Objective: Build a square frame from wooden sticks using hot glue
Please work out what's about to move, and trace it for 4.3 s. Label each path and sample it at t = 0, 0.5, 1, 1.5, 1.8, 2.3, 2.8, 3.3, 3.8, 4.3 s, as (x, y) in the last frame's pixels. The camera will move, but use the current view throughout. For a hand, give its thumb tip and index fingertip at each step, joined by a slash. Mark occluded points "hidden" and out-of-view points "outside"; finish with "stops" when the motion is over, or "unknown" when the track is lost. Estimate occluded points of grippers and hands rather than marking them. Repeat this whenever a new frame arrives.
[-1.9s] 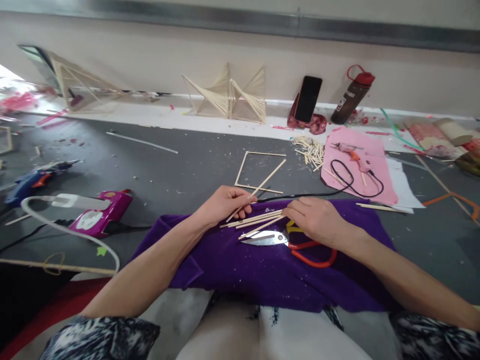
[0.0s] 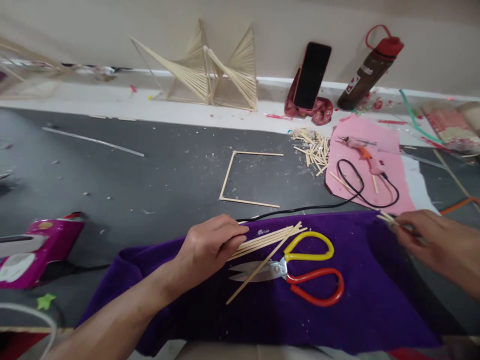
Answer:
short wooden stick: (397, 224) (296, 195) (270, 189) (251, 166) (258, 175) (288, 167) (287, 176) (290, 180) (286, 178) (283, 180)
medium-length wooden stick: (396, 226) (294, 208) (262, 202) (243, 174) (249, 186) (239, 162) (238, 160) (246, 161) (253, 161) (245, 165)
left hand: (242, 238)/(251, 231) (268, 212)/(270, 213) (272, 203)/(267, 206) (257, 180)/(250, 186) (267, 197)/(260, 198) (248, 171)/(245, 177) (248, 171)/(245, 177) (250, 173)/(246, 180) stops
right hand: (398, 231)/(399, 228) (290, 185)/(288, 181) (277, 161)/(279, 162) (344, 156)/(335, 164) (261, 185)/(264, 187) (286, 164)/(290, 163) (286, 169)/(289, 171) (291, 175)/(285, 174) (288, 176)/(284, 178) (286, 180)/(281, 181)

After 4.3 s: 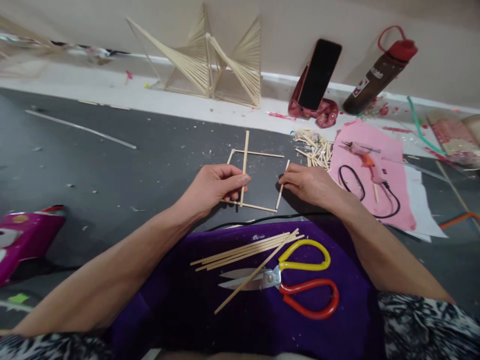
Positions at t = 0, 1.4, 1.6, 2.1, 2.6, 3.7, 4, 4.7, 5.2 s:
medium-length wooden stick: (245, 169) (245, 179) (242, 181) (241, 182) (237, 181) (229, 172) (251, 201) (351, 252) (353, 236)
short wooden stick: hidden hidden hidden (216, 238) (215, 247) (219, 213) (242, 204) (352, 258) (352, 270)
left hand: (252, 177)/(247, 183) (246, 190)/(242, 197) (245, 188)/(241, 195) (247, 190)/(243, 196) (243, 187)/(242, 192) (240, 180)/(236, 187) (258, 203)/(252, 215) (260, 206)/(259, 209) (261, 215)/(264, 212)
right hand: (286, 184)/(281, 185) (256, 232)/(254, 231) (259, 230)/(255, 231) (251, 229)/(254, 229) (237, 240)/(235, 237) (253, 214)/(249, 213) (267, 201)/(255, 191) (367, 249)/(376, 248) (300, 197)/(298, 198)

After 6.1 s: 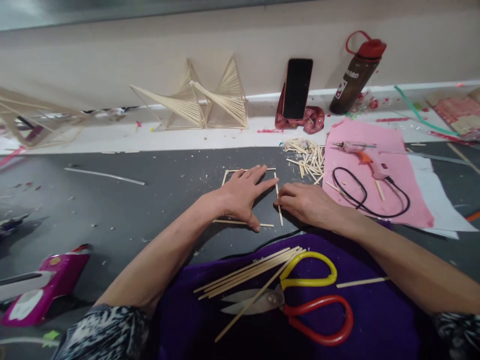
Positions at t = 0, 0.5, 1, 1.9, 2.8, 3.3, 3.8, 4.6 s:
short wooden stick: (278, 199) (273, 197) (273, 198) (270, 198) stops

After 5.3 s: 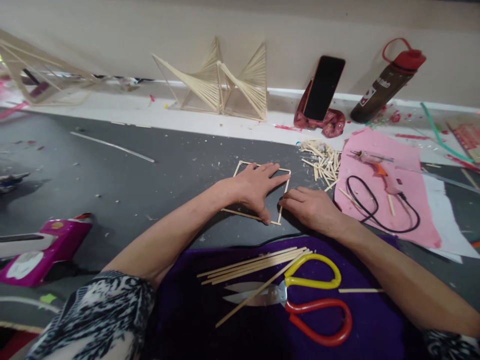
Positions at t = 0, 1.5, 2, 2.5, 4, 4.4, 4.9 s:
short wooden stick: (284, 197) (293, 203) (290, 203) (291, 202) (300, 200) (315, 184) (297, 184)
left hand: (269, 226)/(290, 177) (238, 159)/(240, 159) (239, 165)/(240, 165) (233, 163)/(236, 165) (246, 155)/(251, 153) (264, 166)/(269, 160) (303, 189)/(310, 181)
right hand: (287, 208)/(282, 207) (299, 203)/(294, 203) (295, 206)/(290, 204) (297, 205)/(287, 200) (298, 203)/(297, 202) (316, 184)/(318, 184) (301, 199)/(295, 201)

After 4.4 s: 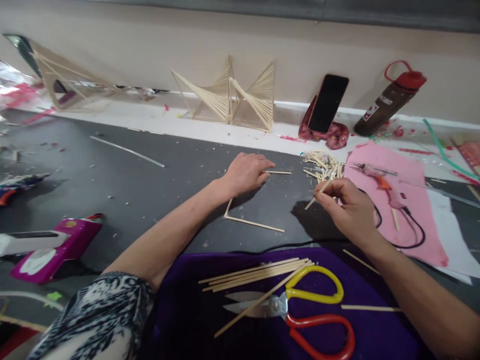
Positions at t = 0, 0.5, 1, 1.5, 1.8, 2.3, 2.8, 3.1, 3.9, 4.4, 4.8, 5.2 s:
short wooden stick: (319, 194) (301, 194) (276, 151) (293, 183) (294, 191) (295, 191) (294, 192) (293, 192) (289, 185) (284, 182) stops
pink hot glue gun: (381, 179) (381, 179) (381, 179) (382, 179) (402, 170) (429, 151) (404, 126) (374, 137) (365, 140) (357, 152) stops
left hand: (269, 175)/(274, 169) (307, 199)/(314, 192) (279, 139)/(281, 147) (304, 167)/(299, 176) (307, 175)/(301, 183) (307, 178)/(300, 186) (307, 179)/(301, 187) (306, 182)/(299, 189) (299, 175)/(295, 182) (293, 177)/(294, 177) (294, 182)/(295, 183) (295, 184)/(295, 185)
right hand: (320, 195)/(322, 195) (305, 209)/(299, 211) (302, 217)/(305, 226) (395, 192)/(402, 198) (408, 184)/(409, 188) (433, 167)/(425, 162) (396, 150)/(396, 146) (398, 143)/(380, 147) (369, 156)/(370, 154) (361, 171)/(360, 161) (364, 173)/(362, 166) (361, 173)/(367, 174)

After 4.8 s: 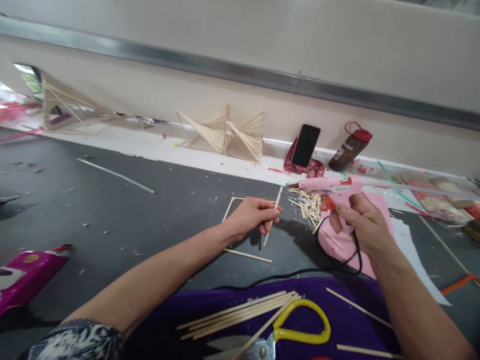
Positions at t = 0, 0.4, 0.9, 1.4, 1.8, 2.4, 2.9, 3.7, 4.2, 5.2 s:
short wooden stick: (273, 215) (274, 215) (273, 215) (273, 215) (272, 215) (271, 215) (260, 206) stops
pink hot glue gun: (333, 191) (331, 192) (333, 192) (333, 192) (331, 193) (329, 194) (313, 200) (300, 204) stops
left hand: (282, 213)/(282, 214) (282, 215)/(283, 215) (281, 217)/(283, 216) (280, 216)/(282, 216) (280, 215)/(282, 214) (278, 213)/(280, 215) (268, 203)/(266, 206) stops
right hand: (337, 208)/(335, 201) (335, 208)/(340, 208) (336, 207)/(344, 211) (336, 206)/(341, 209) (335, 207)/(338, 210) (333, 209)/(331, 208) (316, 210)/(317, 209) (306, 216)/(307, 210) (312, 214)/(316, 211) (307, 216)/(308, 207)

